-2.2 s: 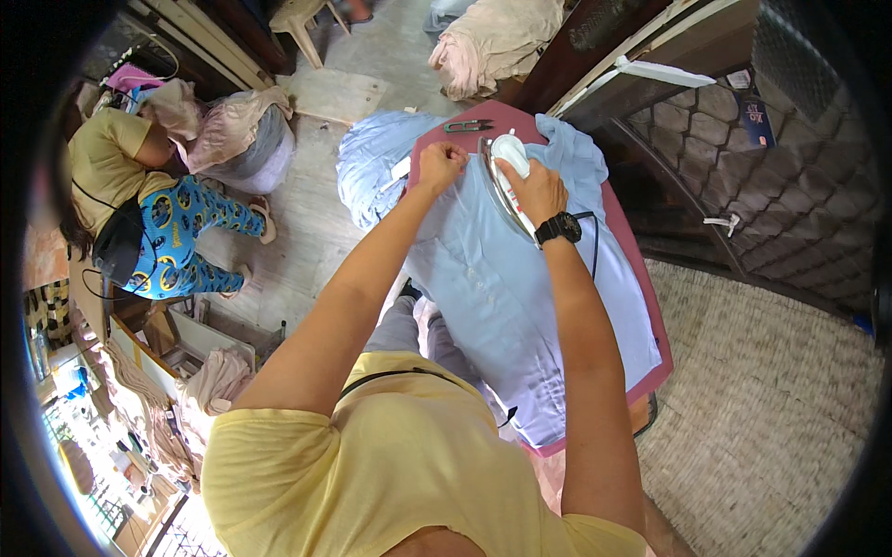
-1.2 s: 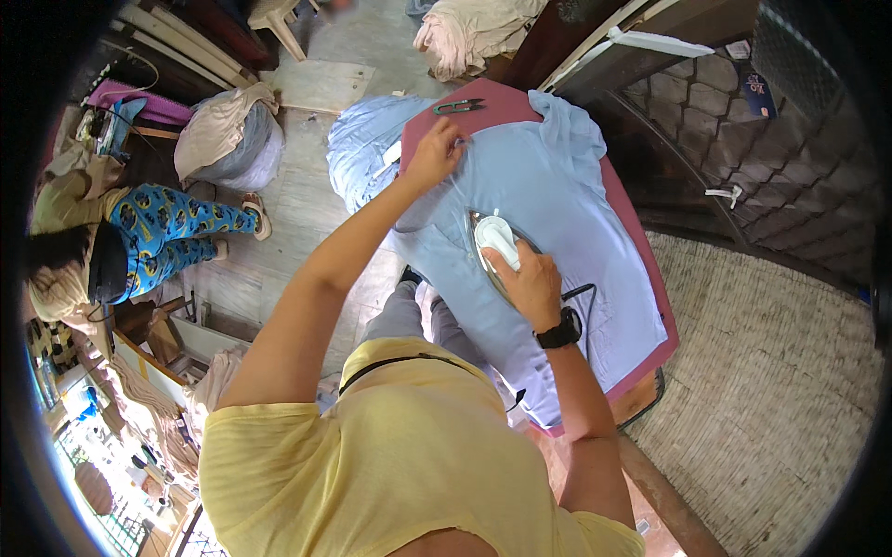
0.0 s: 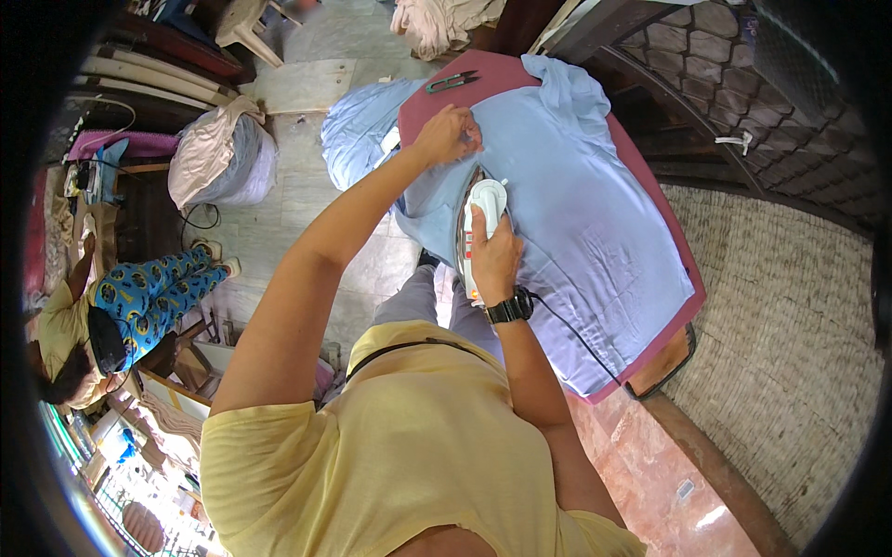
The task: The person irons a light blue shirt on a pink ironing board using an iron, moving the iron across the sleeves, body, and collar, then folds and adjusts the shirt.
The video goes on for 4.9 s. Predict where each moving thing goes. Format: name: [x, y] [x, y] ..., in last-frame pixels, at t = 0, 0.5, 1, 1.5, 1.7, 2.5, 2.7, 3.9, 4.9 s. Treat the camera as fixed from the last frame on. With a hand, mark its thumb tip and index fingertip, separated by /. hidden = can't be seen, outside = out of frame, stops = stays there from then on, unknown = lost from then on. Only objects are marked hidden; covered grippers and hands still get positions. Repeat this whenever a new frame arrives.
white electric iron: [484, 230] [485, 223] [486, 220] [489, 224] [489, 218] [491, 202] [495, 210] [525, 196] [525, 167]
left hand: [477, 149]/[473, 141] [472, 137]/[477, 134] [467, 130]/[473, 128] [474, 143]/[476, 130] [472, 140]/[475, 129] [468, 128]/[473, 124] [469, 127]/[473, 123] [467, 115]/[471, 111] [471, 110]/[458, 110]
right hand: [476, 209]/[490, 224] [475, 202]/[491, 219] [480, 198]/[493, 215] [481, 203]/[494, 220] [481, 196]/[495, 212] [484, 179]/[498, 197] [485, 185]/[500, 199] [515, 188]/[532, 191] [519, 167]/[538, 161]

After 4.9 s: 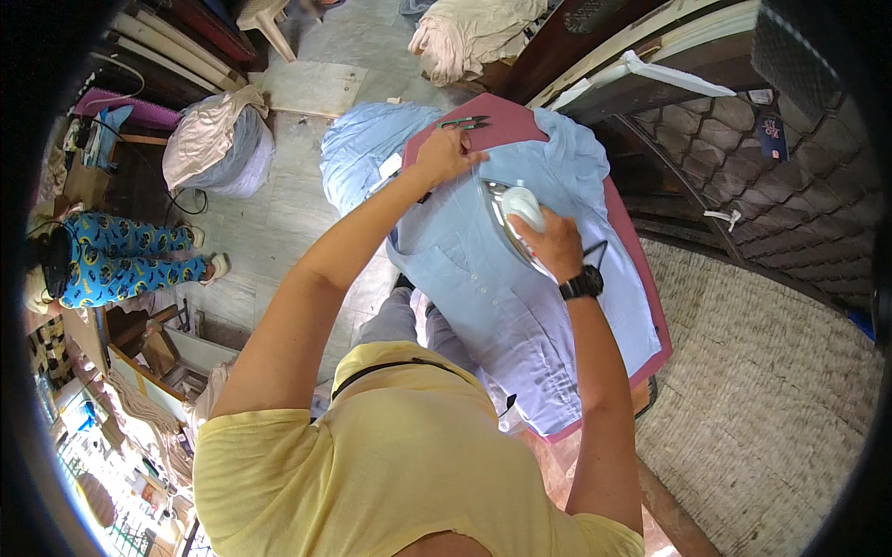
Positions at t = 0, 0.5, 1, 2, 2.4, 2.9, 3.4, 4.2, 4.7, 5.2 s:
white electric iron: [520, 220] [541, 231] [543, 217] [541, 179] [539, 181] [512, 175] [618, 326] [588, 317] [595, 315] [599, 267]
light blue shirt: [519, 265] [530, 267] [529, 268] [528, 263] [526, 261] [524, 265] [531, 272] [532, 269] [549, 285] [549, 289]
left hand: [477, 153]/[464, 150] [529, 146]/[532, 138] [533, 152]/[535, 141] [476, 121]/[467, 108] [472, 152]/[462, 145] [463, 146]/[457, 142] [479, 158]/[460, 140] [490, 156]/[474, 142] [543, 241]/[558, 221] [543, 241]/[557, 214]
right hand: [515, 220]/[533, 216] [537, 221]/[555, 221] [534, 208]/[550, 211] [536, 155]/[551, 175] [529, 165]/[548, 178] [499, 164]/[520, 170] [628, 333]/[639, 312] [597, 317]/[598, 315] [601, 320]/[603, 323] [616, 264]/[609, 267]

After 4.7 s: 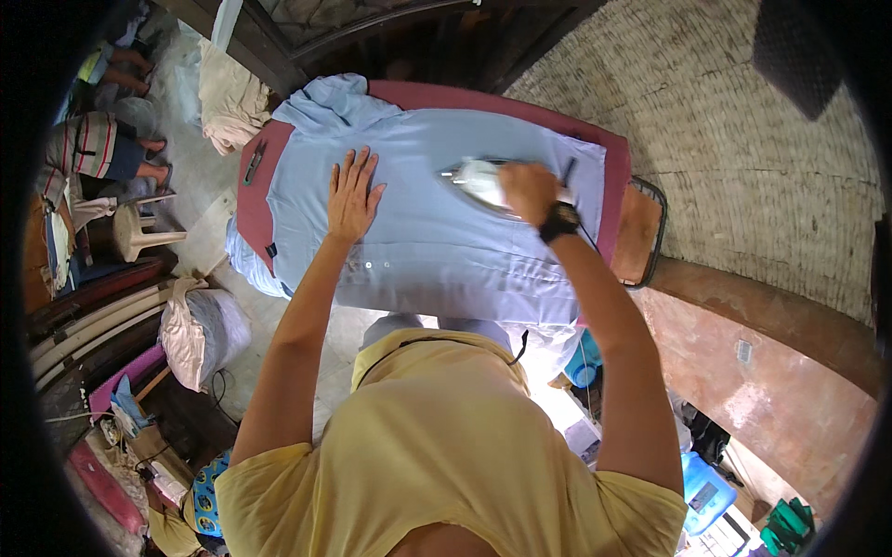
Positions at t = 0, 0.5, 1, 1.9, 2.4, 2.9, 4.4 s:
white electric iron: [492, 187] [440, 151] [578, 175] [567, 235] [562, 240] [549, 241] [481, 225]
light blue shirt: [425, 206] [433, 207] [440, 208] [453, 209] [452, 210] [427, 211] [437, 212]
right hand: [503, 185]/[509, 185] [447, 133]/[455, 140] [592, 165]/[595, 166] [579, 228]/[579, 233] [577, 231]/[579, 238] [567, 231]/[570, 235] [490, 215]/[498, 224]

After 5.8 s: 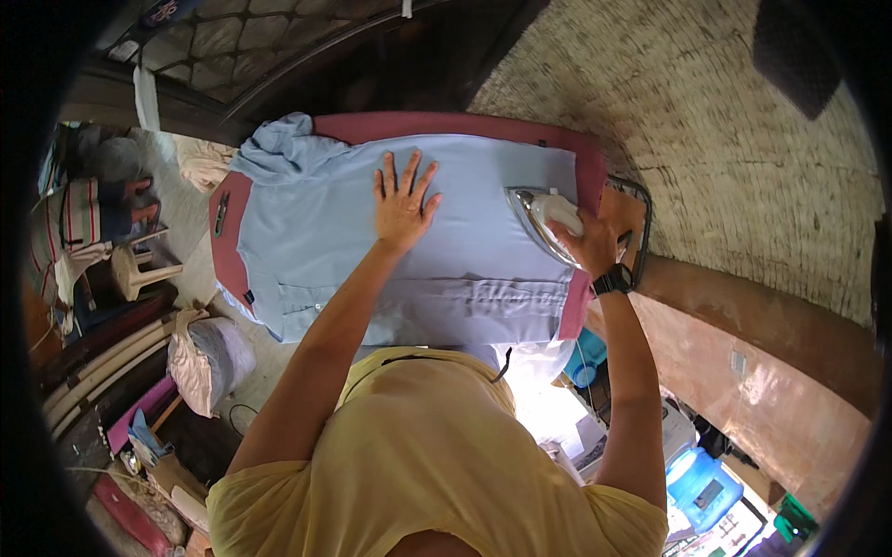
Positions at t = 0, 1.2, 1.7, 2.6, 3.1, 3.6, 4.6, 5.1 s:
white electric iron: [552, 224] [484, 156] [403, 210] [316, 252] [337, 259] [390, 221] [358, 206] [389, 194]
light blue shirt: [407, 237] [408, 232] [405, 243] [390, 245] [382, 239] [377, 239] [394, 227] [402, 238]
left hand: [439, 196]/[435, 165] [344, 144]/[332, 137] [328, 139]/[332, 123] [264, 224]/[249, 218] [258, 230]/[247, 229] [335, 148]/[335, 130] [348, 131]/[339, 126] [334, 134]/[325, 125]
right hand: [550, 225]/[570, 217] [492, 142]/[499, 139] [401, 200]/[413, 200] [306, 269]/[321, 236] [322, 272]/[339, 242] [370, 207]/[391, 211] [345, 170]/[352, 190] [390, 151]/[396, 176]

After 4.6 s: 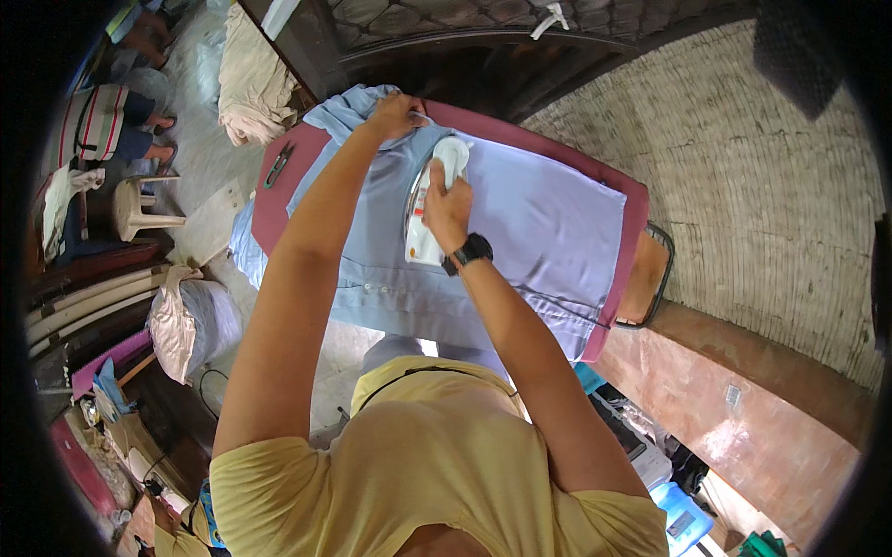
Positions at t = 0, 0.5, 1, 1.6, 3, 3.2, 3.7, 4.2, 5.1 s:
white electric iron: [436, 198] [466, 194] [594, 216] [531, 228] [587, 280] [562, 274] [598, 238] [539, 192] [357, 183]
light blue shirt: [449, 227] [457, 239] [468, 233] [475, 232] [485, 236] [482, 235] [470, 234] [453, 232] [434, 242]
left hand: [426, 122]/[416, 115] [416, 121]/[410, 110] [464, 200]/[478, 172] [466, 187]/[472, 171] [465, 193]/[469, 170] [466, 186]/[467, 165] [441, 147]/[449, 125] [414, 124]/[413, 113] [298, 170]/[298, 162]
right hand: [435, 159]/[430, 180] [481, 153]/[474, 179] [636, 197]/[611, 203] [564, 205]/[548, 214] [618, 276]/[611, 281] [583, 255]/[579, 269] [628, 200]/[605, 225] [524, 197]/[546, 180] [331, 200]/[364, 178]

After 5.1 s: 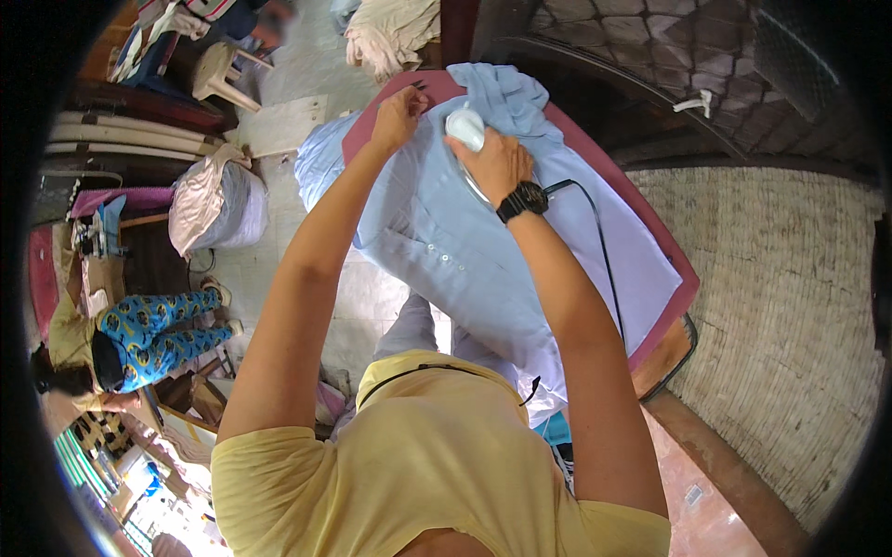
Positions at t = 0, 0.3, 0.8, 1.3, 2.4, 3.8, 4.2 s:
white electric iron: [474, 150] [446, 147] [493, 226] [601, 235] [568, 373] [543, 312] [545, 330]
light blue shirt: [505, 240] [501, 236] [502, 230] [516, 242] [545, 253] [530, 250] [525, 239]
left hand: [415, 112]/[419, 104] [379, 138]/[379, 137] [442, 163]/[446, 140] [454, 167]/[452, 141] [525, 334]/[546, 329] [483, 288]/[499, 267] [405, 234]/[398, 218]
right hand: [444, 152]/[480, 150] [422, 142]/[462, 137] [480, 233]/[505, 216] [595, 224]/[612, 228] [562, 370]/[574, 383] [536, 309]/[558, 308] [537, 323]/[558, 322]

